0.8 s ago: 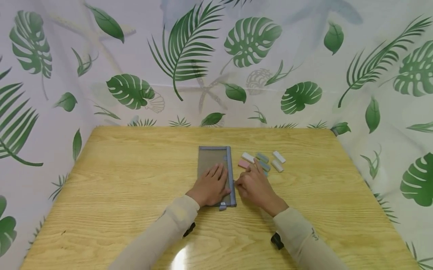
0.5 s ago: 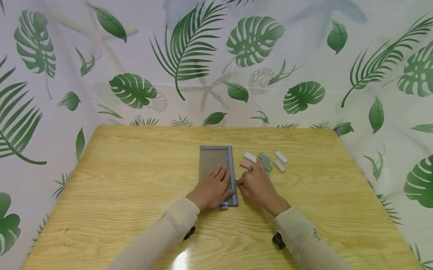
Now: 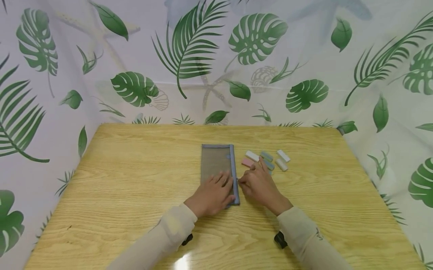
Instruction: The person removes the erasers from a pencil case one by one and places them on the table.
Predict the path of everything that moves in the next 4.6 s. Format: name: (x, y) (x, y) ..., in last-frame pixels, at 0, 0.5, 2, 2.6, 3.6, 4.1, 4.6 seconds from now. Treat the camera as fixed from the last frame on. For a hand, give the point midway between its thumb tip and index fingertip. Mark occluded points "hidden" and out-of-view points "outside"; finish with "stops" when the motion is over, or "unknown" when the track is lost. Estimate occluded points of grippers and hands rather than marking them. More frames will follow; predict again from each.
right hand: (244, 179) (244, 179) (244, 181) (245, 183) (246, 189) (246, 192) (247, 196)

